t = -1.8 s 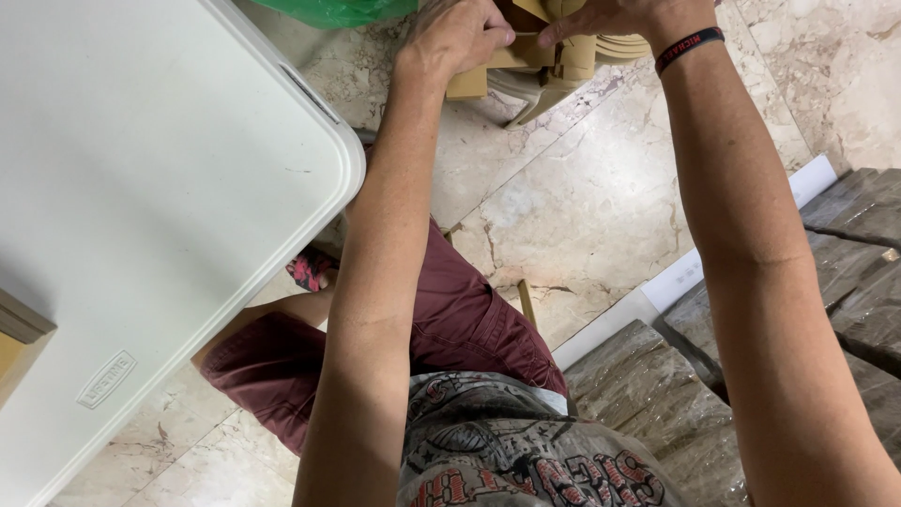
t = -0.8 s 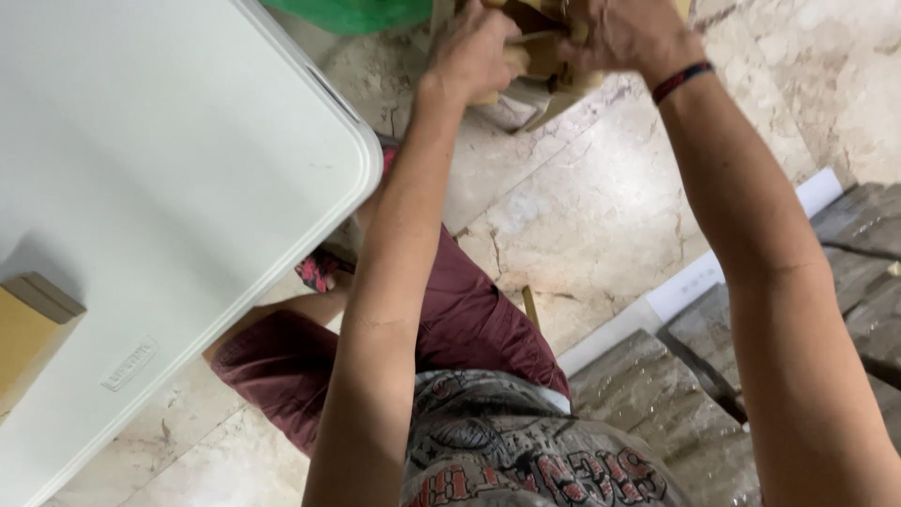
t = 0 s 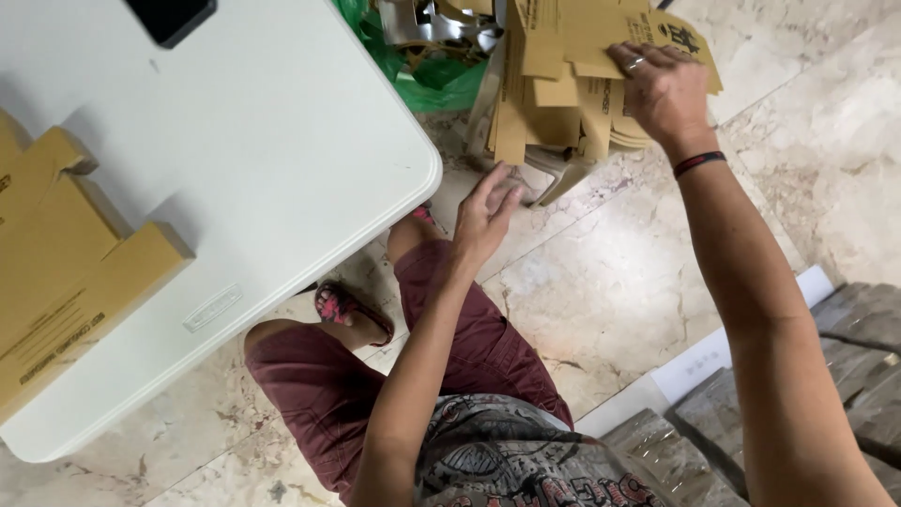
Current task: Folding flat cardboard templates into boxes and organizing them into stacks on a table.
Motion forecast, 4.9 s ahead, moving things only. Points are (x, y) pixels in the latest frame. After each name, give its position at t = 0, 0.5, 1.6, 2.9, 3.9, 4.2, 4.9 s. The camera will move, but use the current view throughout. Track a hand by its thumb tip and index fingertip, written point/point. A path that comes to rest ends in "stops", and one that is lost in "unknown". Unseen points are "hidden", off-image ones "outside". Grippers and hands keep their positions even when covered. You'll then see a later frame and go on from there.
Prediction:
stack of flat brown box templates: (63, 261) (63, 261) (63, 261) (21, 258) (178, 361) (192, 371) (88, 287)
thin batch of brown box templates: (605, 42) (532, 79) (302, 411) hidden hidden hidden hidden
left hand: (518, 191)/(505, 162) (295, 225)/(400, 230) (246, 494)/(244, 467) outside outside/(73, 506) outside/(110, 487) outside
right hand: (627, 51)/(607, 47) (679, 148)/(661, 156) (339, 430)/(354, 415) (136, 306)/(125, 242) (260, 446)/(262, 371) (238, 494)/(262, 367) (136, 366)/(112, 336)

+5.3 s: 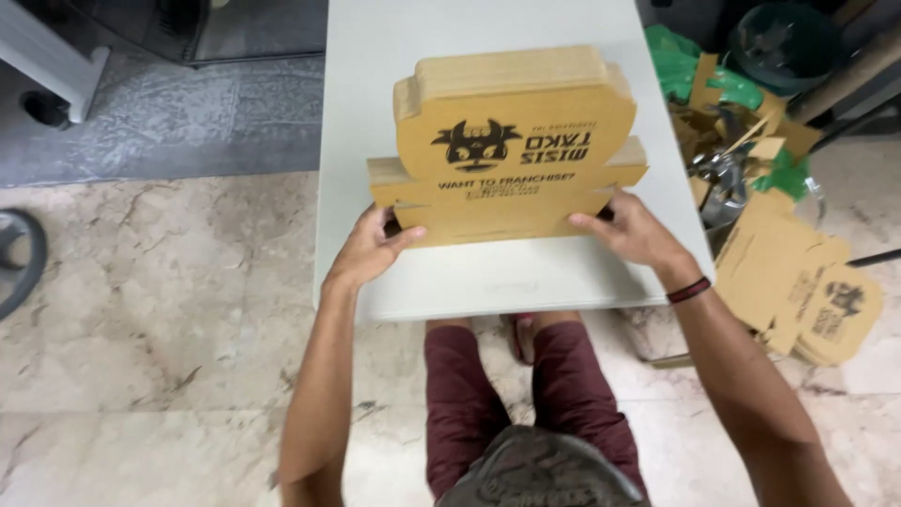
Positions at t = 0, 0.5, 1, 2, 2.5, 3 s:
stack of flat brown box templates: (510, 155) (517, 160) (440, 139) (385, 95) (387, 86) (376, 89)
left hand: (422, 238)/(412, 197) (439, 228)/(388, 211) (385, 173)/(370, 142) (329, 94)/(297, 83) (338, 149)/(317, 77) unknown
right hand: (567, 216)/(567, 209) (590, 214)/(596, 184) (494, 149)/(497, 145) (510, 60)/(518, 89) (836, 447)/(801, 449) (829, 380)/(830, 366)

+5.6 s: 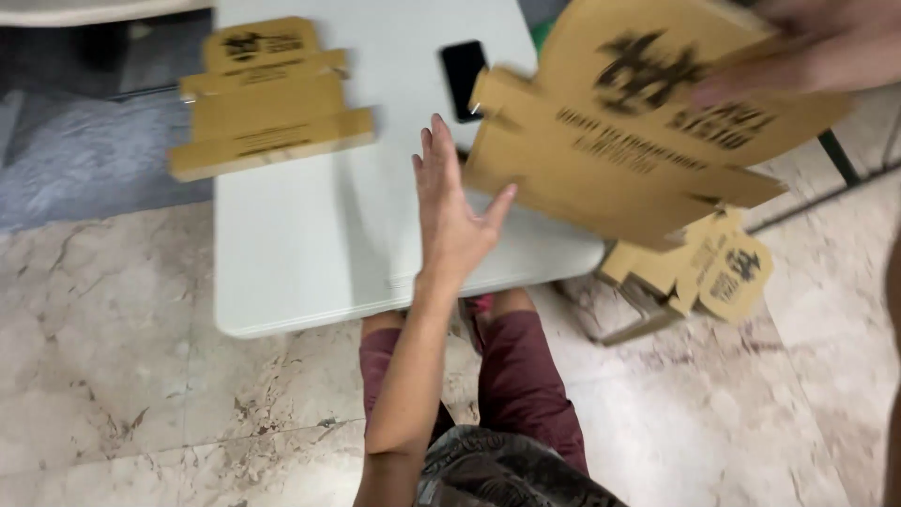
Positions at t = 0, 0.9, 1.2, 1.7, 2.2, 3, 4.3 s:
thick bundle of brown box templates: (641, 127) (446, 146) (454, 155) (460, 151) (469, 163) (450, 158) (391, 181)
left hand: (513, 188)/(438, 125) (396, 233)/(366, 201) (398, 229)/(369, 215) (389, 224)/(390, 223) (391, 225)/(387, 226) (389, 240)/(365, 218) (354, 251)/(332, 245)
right hand: (706, 97)/(718, 69) (538, 147)/(531, 119) (573, 158)/(549, 158) (455, 79)/(450, 52) (491, 22)/(499, 0) (540, 163)/(557, 118) (438, 50)/(487, 59)

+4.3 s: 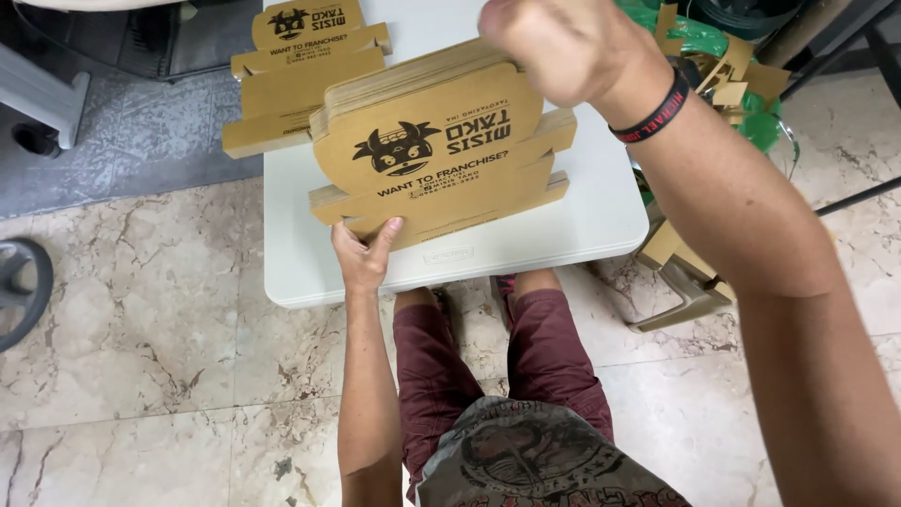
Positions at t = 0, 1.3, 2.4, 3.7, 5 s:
thick bundle of brown box templates: (436, 152) (434, 330) (451, 439) (438, 429) (436, 439)
left hand: (399, 222)/(379, 215) (377, 353)/(372, 327) (356, 429)/(344, 398) (339, 378)/(358, 406) (372, 413)/(366, 445)
right hand: (495, 14)/(544, 20) (520, 292)/(544, 327) (433, 375)/(457, 345) (446, 400)/(422, 340) (423, 447)/(423, 390)

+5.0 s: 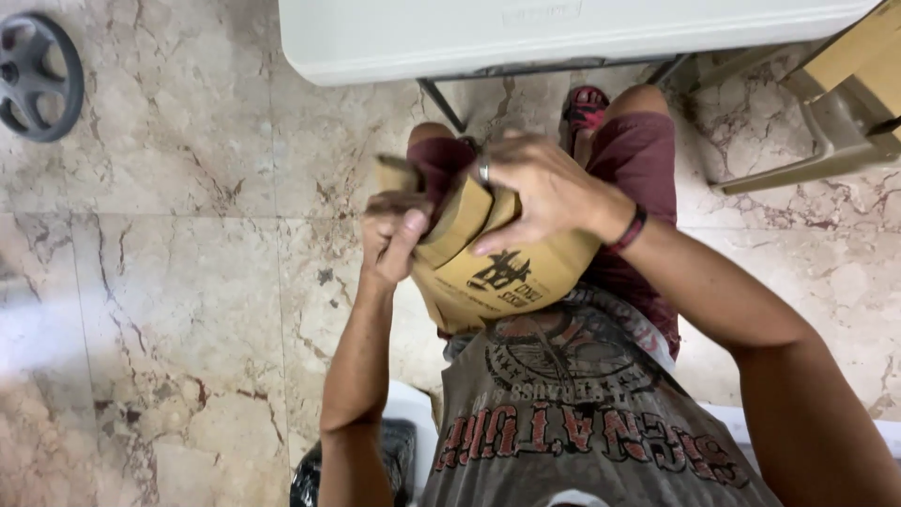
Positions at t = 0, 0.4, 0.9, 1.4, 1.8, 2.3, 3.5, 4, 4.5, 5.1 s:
thick bundle of brown box templates: (493, 253) (470, 250) (485, 258) (482, 255) (483, 263) (498, 251) (500, 273) (501, 276) (505, 264) (509, 262)
left hand: (418, 213)/(409, 250) (406, 178)/(429, 159) (435, 182)/(418, 232) (412, 160)/(438, 189) (420, 190)/(417, 240) (425, 180)/(432, 228) (366, 255)/(402, 265) (370, 265)/(407, 268) (372, 258)/(400, 265) (384, 252)/(400, 260)
right hand: (477, 259)/(482, 196) (468, 234)/(521, 211) (466, 258)/(512, 222) (455, 249)/(502, 225) (468, 261)/(525, 229) (563, 140)/(547, 160) (601, 292)/(570, 276) (600, 284)/(574, 279) (595, 247)/(569, 237) (593, 290)/(556, 241)

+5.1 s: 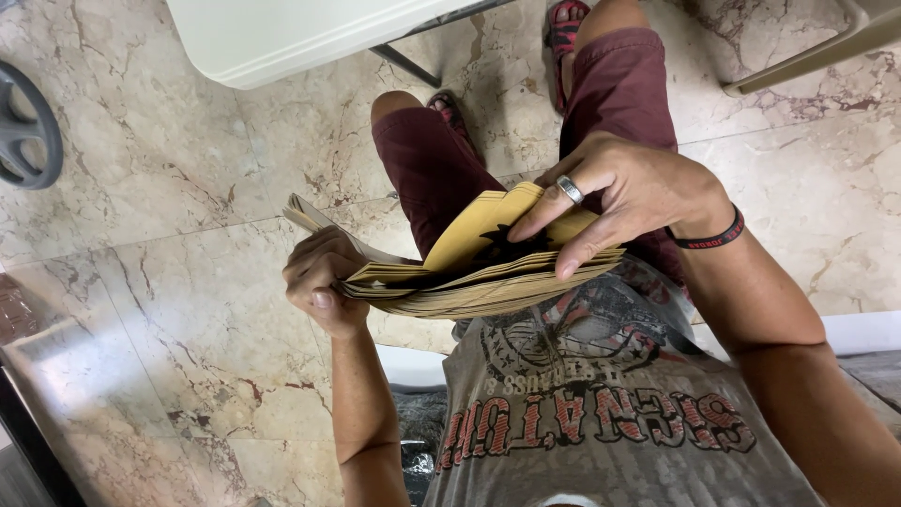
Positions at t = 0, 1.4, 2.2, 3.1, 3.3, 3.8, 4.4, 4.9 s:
thick bundle of brown box templates: (465, 268) (462, 294) (465, 288) (477, 248) (477, 237) (451, 236) (421, 249) (432, 265)
left hand: (318, 292)/(355, 280) (326, 305)/(368, 284) (328, 305)/(367, 285) (314, 273)/(354, 267) (317, 254)/(350, 249) (320, 212)/(357, 225) (301, 235)/(341, 244) (287, 288)/(336, 277)
right hand: (563, 281)/(513, 235) (582, 307)/(530, 276) (567, 279)/(544, 275) (553, 240)/(513, 213) (528, 204)/(478, 150) (537, 227)/(512, 204) (491, 256)/(476, 220) (497, 270)/(458, 236)

